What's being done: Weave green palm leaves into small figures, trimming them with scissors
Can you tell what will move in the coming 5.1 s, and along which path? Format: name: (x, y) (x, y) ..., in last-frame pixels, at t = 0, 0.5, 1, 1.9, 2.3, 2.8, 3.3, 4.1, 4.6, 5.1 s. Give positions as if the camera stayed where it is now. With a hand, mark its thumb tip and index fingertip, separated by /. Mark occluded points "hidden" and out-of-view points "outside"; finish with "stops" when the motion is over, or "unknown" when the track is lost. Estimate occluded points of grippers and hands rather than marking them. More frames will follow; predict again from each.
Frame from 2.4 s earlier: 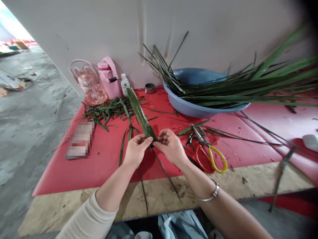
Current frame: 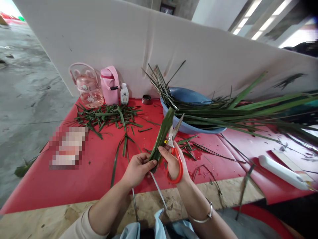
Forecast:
scissors with red and yellow handles: (172, 146) (206, 126) (197, 147) (188, 155) stops
wide folded palm leaf: (160, 142) (168, 154) (155, 148) (159, 157) (150, 147) (150, 146) (150, 146) (153, 143) (156, 145) (158, 146)
left hand: (158, 160)/(156, 163) (161, 167)/(155, 170) (150, 155)/(147, 151) (156, 149)/(156, 154) (153, 152)/(153, 156) (154, 154)/(153, 159) (155, 155)/(153, 158) (157, 157)/(156, 156) (161, 162)/(159, 159) (160, 162)/(156, 163)
right hand: (160, 147)/(162, 143) (189, 123)/(196, 116) (190, 149)/(193, 140) (168, 167)/(158, 163) (158, 163)/(158, 164) (156, 159)/(160, 164) (155, 161)/(158, 167) (155, 161)/(160, 156) (158, 157)/(160, 153) (158, 155)/(156, 157)

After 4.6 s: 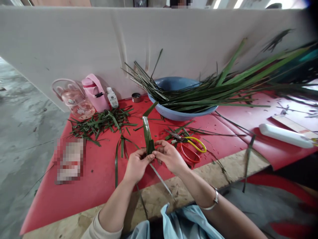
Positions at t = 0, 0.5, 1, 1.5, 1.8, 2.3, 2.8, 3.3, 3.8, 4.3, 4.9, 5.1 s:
scissors with red and yellow handles: (186, 142) (186, 142) (186, 142) (185, 143) (191, 152) (164, 143) (181, 161) (159, 165) (158, 162) (173, 159) (177, 167) (177, 171)
wide folded palm leaf: (149, 139) (151, 140) (140, 136) (145, 140) (142, 138) (153, 141) (140, 136) (144, 137) (143, 135) (148, 139) (154, 150) (154, 152)
left hand: (155, 155)/(155, 152) (155, 155)/(153, 157) (145, 149)/(143, 151) (151, 152)/(150, 154) (147, 150)/(146, 153) (155, 154)/(155, 155) (140, 145)/(143, 149) (144, 148)/(148, 151) (143, 147)/(148, 152) (146, 149)/(149, 155) (149, 157)/(149, 163) (151, 158)/(152, 165)
right hand: (152, 150)/(155, 146) (152, 148)/(152, 151) (170, 145)/(177, 154) (189, 150)/(184, 134) (185, 154)/(183, 142) (153, 148)/(160, 136) (178, 161)/(171, 149) (150, 165)/(147, 153) (150, 160)/(146, 155) (162, 162)/(161, 156) (168, 169)/(169, 167) (169, 173)/(169, 170)

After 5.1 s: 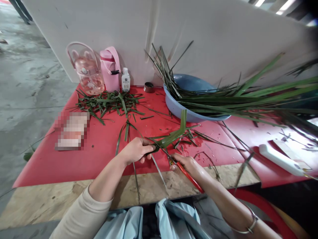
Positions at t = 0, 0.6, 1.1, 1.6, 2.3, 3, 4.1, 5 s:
scissors with red and yellow handles: (179, 165) (182, 172) (186, 144) (196, 148) stops
wide folded palm leaf: (161, 143) (158, 153) (154, 139) (151, 138) (154, 137) (157, 119) (146, 127) (142, 126)
woven palm leaf figure with long strands: (128, 125) (128, 125) (128, 125) (128, 125) (128, 125) (127, 124) (148, 134) (147, 135)
left hand: (156, 147)/(155, 154) (159, 153)/(156, 159) (156, 138)/(155, 143) (153, 136)/(153, 141) (156, 140)/(151, 139) (129, 124)/(128, 120) (151, 134)/(149, 133) (148, 132)/(144, 128)
right hand: (170, 165)/(170, 163) (174, 173)/(174, 172) (190, 150)/(188, 142) (156, 138)/(154, 144) (171, 134)/(168, 128) (165, 119)/(165, 119) (152, 127)/(150, 129) (149, 128)/(147, 128)

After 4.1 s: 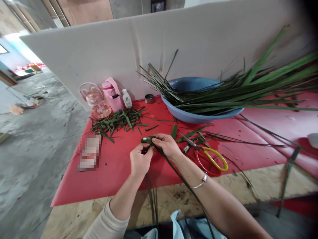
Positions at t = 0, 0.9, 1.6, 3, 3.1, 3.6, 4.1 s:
wide folded palm leaf: (148, 140) (144, 140) (135, 138) (148, 135) (150, 136) (155, 142) (156, 142)
woven palm leaf figure with long strands: (151, 146) (150, 147) (143, 145) (149, 144) (148, 144) (148, 147) (150, 149)
left hand: (153, 146)/(152, 145) (150, 144)/(147, 140) (143, 140)/(144, 140) (151, 145)/(149, 139) (150, 145)/(148, 139) (147, 147)/(148, 142) (149, 149)/(150, 142)
right hand: (152, 139)/(152, 141) (150, 140)/(150, 141) (162, 138)/(166, 142) (158, 137)/(160, 138) (160, 136)/(162, 138) (202, 154)/(199, 145) (194, 158)/(191, 145)

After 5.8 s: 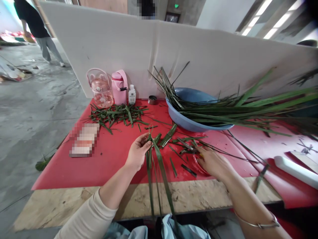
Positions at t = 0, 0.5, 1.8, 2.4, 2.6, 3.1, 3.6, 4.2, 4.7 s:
wide folded palm leaf: (157, 139) (151, 136) (147, 138) (147, 140) (142, 137) (146, 139) (142, 138) (146, 139) (150, 137)
woven palm leaf figure with long strands: (151, 142) (143, 141) (151, 144) (150, 144) (147, 143) (152, 145) (147, 143) (150, 145) (154, 141)
left hand: (152, 142)/(148, 134) (146, 139)/(142, 134) (153, 144)/(152, 144) (151, 141)/(149, 138) (147, 138)/(145, 138) (150, 139)/(149, 139) (145, 137)/(145, 137) (150, 140)/(150, 139) (151, 144)/(150, 138)
right hand: (196, 155)/(192, 144) (158, 132)/(160, 134) (154, 139)/(155, 135) (152, 138)/(156, 132) (148, 144)/(153, 133) (149, 147)/(151, 136) (149, 143)/(148, 137) (151, 140)/(151, 142) (155, 138)/(155, 141)

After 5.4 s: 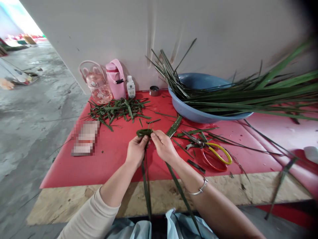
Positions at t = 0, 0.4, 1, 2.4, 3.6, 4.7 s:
wide folded palm leaf: (144, 133) (145, 133) (149, 135) (147, 134) (148, 135) (151, 136)
woven palm leaf figure with long strands: (149, 138) (150, 139) (154, 139) (154, 139) (154, 140) (157, 137)
left hand: (149, 136)/(150, 136) (154, 139)/(152, 137) (154, 139)/(153, 137) (153, 138)/(153, 139) (153, 138)/(153, 142) (155, 140)/(156, 144)
right hand: (152, 134)/(148, 138) (153, 135)/(154, 134) (153, 136)/(154, 136) (154, 135)/(159, 132) (169, 127)/(162, 126) (159, 126)/(158, 127)

